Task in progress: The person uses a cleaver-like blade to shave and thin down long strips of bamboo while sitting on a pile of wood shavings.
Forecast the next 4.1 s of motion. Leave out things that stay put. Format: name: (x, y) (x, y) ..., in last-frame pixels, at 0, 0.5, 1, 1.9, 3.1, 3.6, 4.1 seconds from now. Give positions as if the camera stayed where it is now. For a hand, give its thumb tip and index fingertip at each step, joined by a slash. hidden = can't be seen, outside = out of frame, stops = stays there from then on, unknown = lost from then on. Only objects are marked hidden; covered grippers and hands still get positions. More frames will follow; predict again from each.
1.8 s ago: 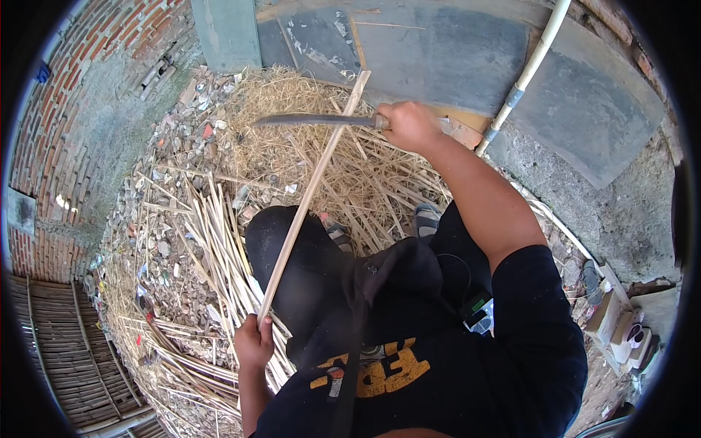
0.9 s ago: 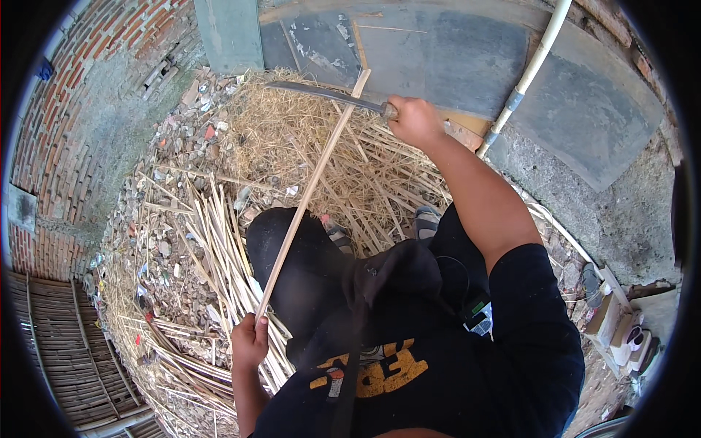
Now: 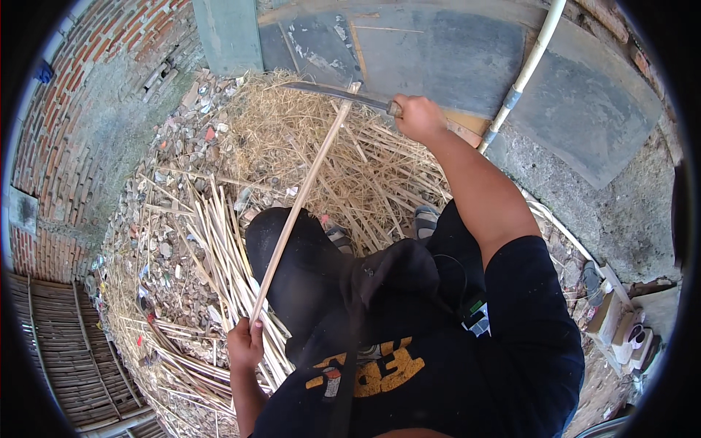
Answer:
long bamboo strip: (299, 204) (296, 207) (299, 205) (293, 206) (300, 182) (309, 183) (311, 188)
long knife with wooden handle: (346, 95) (347, 93) (326, 148) (424, 59) (329, 93) (303, 169) (309, 140)
left hand: (259, 319)/(252, 333) (254, 324)/(252, 337) (256, 328)/(253, 342) (254, 329)/(251, 342) (271, 316)/(270, 319) (275, 306)/(270, 308) (281, 301)/(273, 308)
right hand: (398, 117)/(396, 110) (393, 119)/(389, 112) (380, 131)/(379, 126) (429, 105)/(435, 101) (377, 119)/(380, 107) (365, 167)/(356, 156) (364, 159)/(357, 151)

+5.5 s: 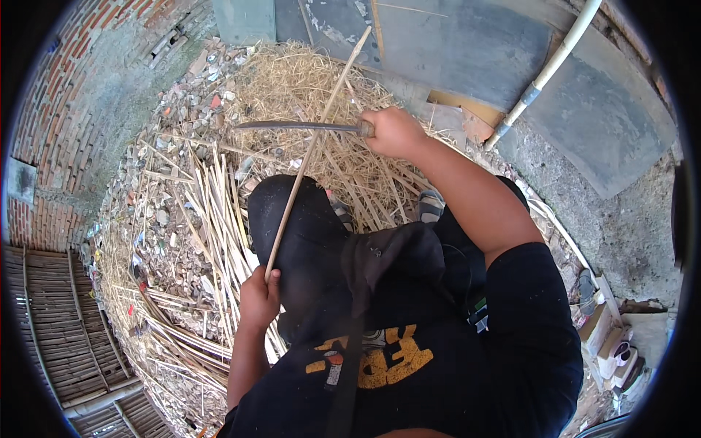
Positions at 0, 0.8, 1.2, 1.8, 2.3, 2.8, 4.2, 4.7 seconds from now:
long bamboo strip: (308, 157) (313, 159) (319, 154) (319, 157) (321, 162) (315, 162) (322, 160) (318, 157)
long knife with wooden handle: (310, 126) (316, 109) (309, 122) (340, 87) (351, 76) (351, 63) (360, 78) (357, 75)
left hand: (277, 269)/(271, 281) (276, 270)/(266, 279) (278, 272)/(267, 280) (272, 271)/(263, 278) (271, 270)/(260, 279) (271, 270)/(263, 281) (262, 278)/(252, 293) (256, 282)/(249, 295)
right hand: (371, 138)/(368, 130) (373, 128)/(366, 118) (375, 134)/(368, 128) (396, 110)/(393, 100) (403, 100)/(403, 92) (403, 95)/(400, 74) (417, 101)/(410, 89) (414, 100)/(409, 90)

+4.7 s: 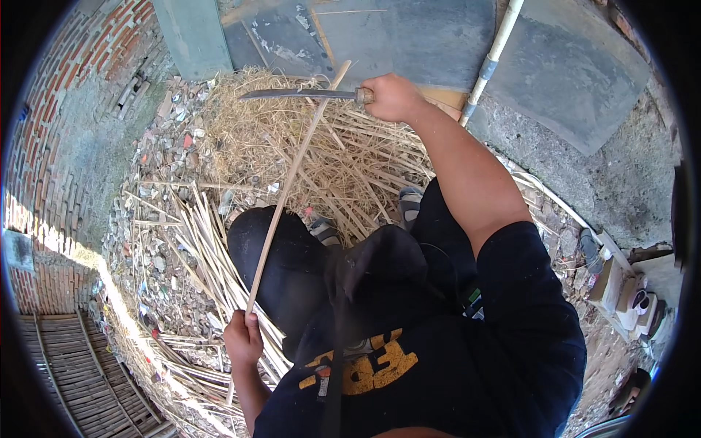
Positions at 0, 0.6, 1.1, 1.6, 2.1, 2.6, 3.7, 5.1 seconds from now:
long knife with wooden handle: (311, 93) (319, 75) (285, 124) (280, 141) (269, 160) (272, 149) (280, 139) (289, 150)
right hand: (372, 105)/(365, 96) (378, 100)/(369, 82) (349, 139)/(341, 136) (343, 146)/(337, 138) (334, 155)/(327, 149) (335, 148)/(332, 139) (351, 147)/(345, 140) (361, 139)/(356, 134)

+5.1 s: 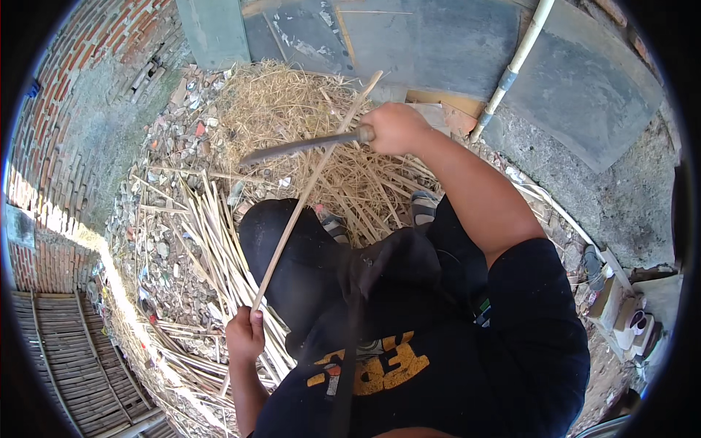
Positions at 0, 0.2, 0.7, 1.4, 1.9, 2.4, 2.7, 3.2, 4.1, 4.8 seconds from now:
long bamboo strip: (310, 184) (307, 185) (302, 180) (287, 169) (267, 159) (269, 170) (280, 168) (306, 168) (304, 175) (310, 179)
long knife with wooden handle: (310, 143) (330, 92) (318, 99) (373, 87) (382, 37) (343, 81) (286, 171) (290, 172) (288, 156) (313, 126)
left hand: (259, 310)/(254, 321) (258, 307)/(254, 319) (259, 310)/(256, 321) (259, 309)/(261, 322) (263, 297)/(268, 301) (262, 292)/(261, 292) (275, 288)/(273, 293) (283, 288)/(276, 295) stops
right hand: (384, 139)/(378, 133) (390, 117)/(387, 109) (383, 118)/(381, 112) (413, 111)/(414, 100) (397, 84)/(409, 85) (372, 103)/(381, 90) (352, 165)/(342, 152) (355, 165)/(347, 157) (351, 166)/(346, 158) (365, 142)/(365, 138)

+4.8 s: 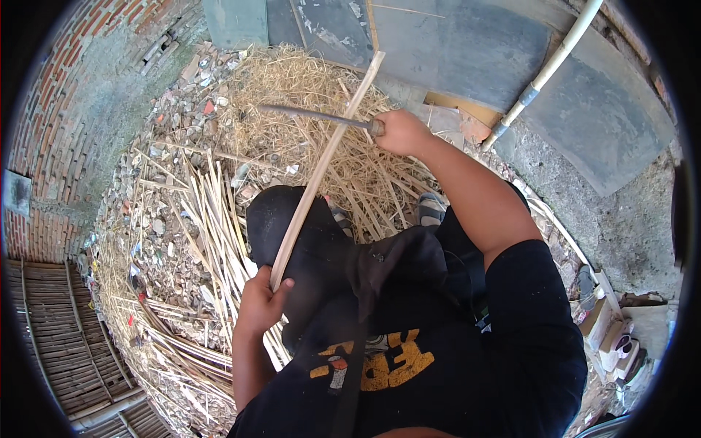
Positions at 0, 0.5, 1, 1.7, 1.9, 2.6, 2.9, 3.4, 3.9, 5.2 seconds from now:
long bamboo strip: (320, 171) (321, 169) (322, 168) (320, 163) (325, 164) (319, 157) (318, 160) (312, 161) (310, 157) (317, 158)
long knife with wooden handle: (326, 117) (348, 84) (335, 105) (300, 151) (360, 89) (318, 114) (350, 86) (314, 133) (302, 169) (304, 139)
left hand: (290, 279)/(277, 286) (288, 281)/(276, 287) (287, 278)/(278, 286) (283, 283)/(273, 292) (289, 280)/(277, 289) (287, 283)/(277, 289) (290, 280)/(277, 287) (277, 285)/(268, 296) (273, 278)/(272, 290) (279, 276)/(271, 290)
right hand: (379, 138)/(378, 134) (388, 123)/(382, 112) (380, 135)/(379, 129) (369, 154)/(366, 146) (395, 129)/(391, 122) (382, 134)/(379, 125) (395, 119)/(391, 110) (378, 143)/(375, 128) (367, 163)/(364, 150) (370, 148)/(365, 142)

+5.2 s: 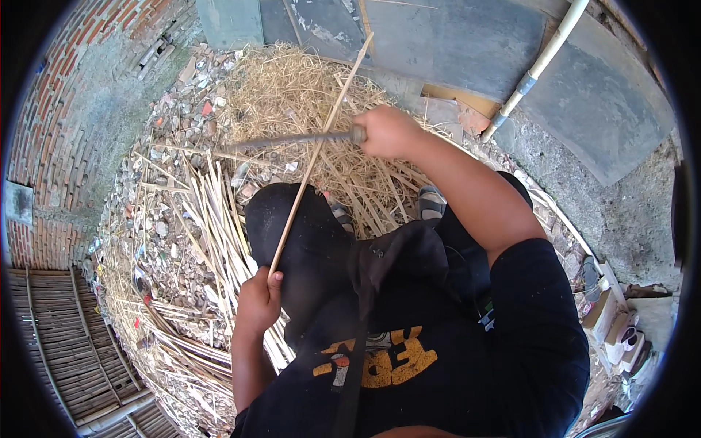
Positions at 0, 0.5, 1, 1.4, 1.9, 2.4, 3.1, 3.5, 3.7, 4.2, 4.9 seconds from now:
long bamboo strip: (314, 157) (320, 162) (317, 160) (320, 164) (317, 160) (321, 159) (320, 154) (311, 184) (309, 184) (314, 174) (306, 179)
long knife with wooden handle: (301, 138) (335, 102) (318, 121) (340, 96) (354, 87) (352, 82) (324, 99) (337, 96) (310, 158) (321, 121) (294, 178)
left hand: (279, 275)/(271, 290) (278, 273)/(269, 287) (278, 274)/(269, 286) (280, 272)/(269, 283) (280, 276)/(271, 285) (282, 277)/(270, 286) (279, 280)/(269, 287) (263, 303)/(252, 311) (263, 303)/(254, 314) (266, 294)/(258, 307) (261, 300)/(254, 314)
right hand: (367, 145)/(362, 140) (383, 130)/(381, 128) (382, 137)/(376, 132) (384, 121)/(381, 117) (388, 112)/(387, 109) (404, 110)/(398, 102) (389, 117)/(383, 110) (401, 112)/(392, 100) (378, 143)/(370, 138) (382, 135)/(378, 128) (364, 160)/(355, 158)

